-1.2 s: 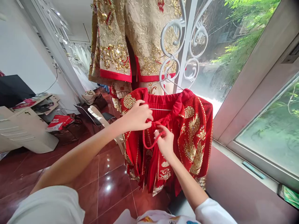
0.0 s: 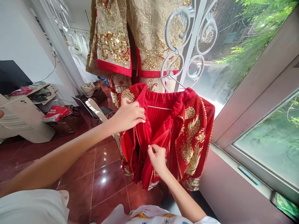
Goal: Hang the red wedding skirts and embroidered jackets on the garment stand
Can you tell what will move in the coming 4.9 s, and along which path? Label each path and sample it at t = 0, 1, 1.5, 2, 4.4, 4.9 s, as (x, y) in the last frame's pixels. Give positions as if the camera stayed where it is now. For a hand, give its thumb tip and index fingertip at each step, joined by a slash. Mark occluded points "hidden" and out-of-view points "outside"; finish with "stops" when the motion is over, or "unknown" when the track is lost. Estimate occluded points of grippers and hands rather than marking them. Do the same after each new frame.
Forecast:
red skirt with gold phoenix embroidery: (166, 140) (161, 136) (166, 142) (147, 144) hidden hidden
left hand: (144, 118)/(142, 122) (119, 91)/(119, 91) (119, 104)/(122, 103) (107, 86)/(104, 87) (158, 143)/(159, 142) (163, 144)/(163, 145)
right hand: (149, 146)/(149, 155) (205, 105)/(198, 103) unknown

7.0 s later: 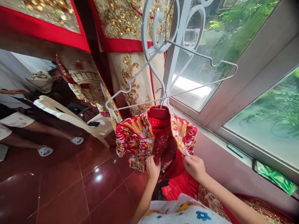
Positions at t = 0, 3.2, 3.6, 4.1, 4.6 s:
red embroidered jacket: (156, 138) (256, 220) stops
left hand: (157, 157)/(154, 156) (157, 144)/(158, 144) (147, 179)/(144, 183) (153, 154)/(157, 149) (151, 155)/(151, 151)

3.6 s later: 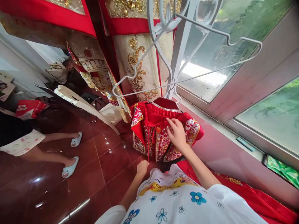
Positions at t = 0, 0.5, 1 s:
left hand: (152, 162)/(149, 165) (158, 140)/(162, 136) (156, 141)/(157, 138)
right hand: (168, 127)/(164, 119) (171, 149)/(166, 150) (177, 169)/(173, 168)

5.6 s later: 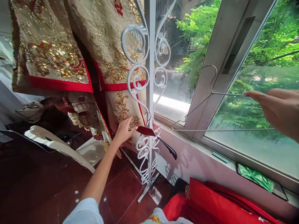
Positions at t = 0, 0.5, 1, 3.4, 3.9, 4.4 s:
white wire hanger: hidden (202, 78) (190, 100) (185, 114) stops
red skirt with silver floral embroidery: hidden hidden hidden (196, 179) (174, 184) (172, 166)
red and black hanger: (146, 131) (146, 130) (148, 118) (139, 94) stops
left hand: (138, 126)/(135, 115) (136, 130)/(137, 130) (134, 113)/(132, 116) unknown

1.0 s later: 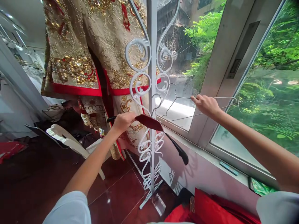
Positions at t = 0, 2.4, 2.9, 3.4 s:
white wire hanger: (194, 106) (182, 119) stops
red skirt with silver floral embroidery: hidden (193, 189) (168, 191) (167, 172)
red and black hanger: (149, 123) (140, 99) stops
right hand: (197, 101)/(192, 98) (215, 205)/(214, 190) (169, 161)/(166, 161) (171, 125)/(162, 119)

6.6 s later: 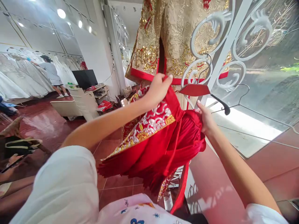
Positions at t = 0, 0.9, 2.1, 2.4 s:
red skirt with silver floral embroidery: (159, 140) (147, 148) (158, 154) (165, 157)
left hand: (171, 76)/(169, 83) (135, 107)/(132, 102) (174, 104)/(176, 104) (164, 113)/(171, 100)
right hand: (194, 103)/(189, 111) (169, 103)/(177, 110) (165, 101)/(169, 109) (168, 101)/(172, 110)

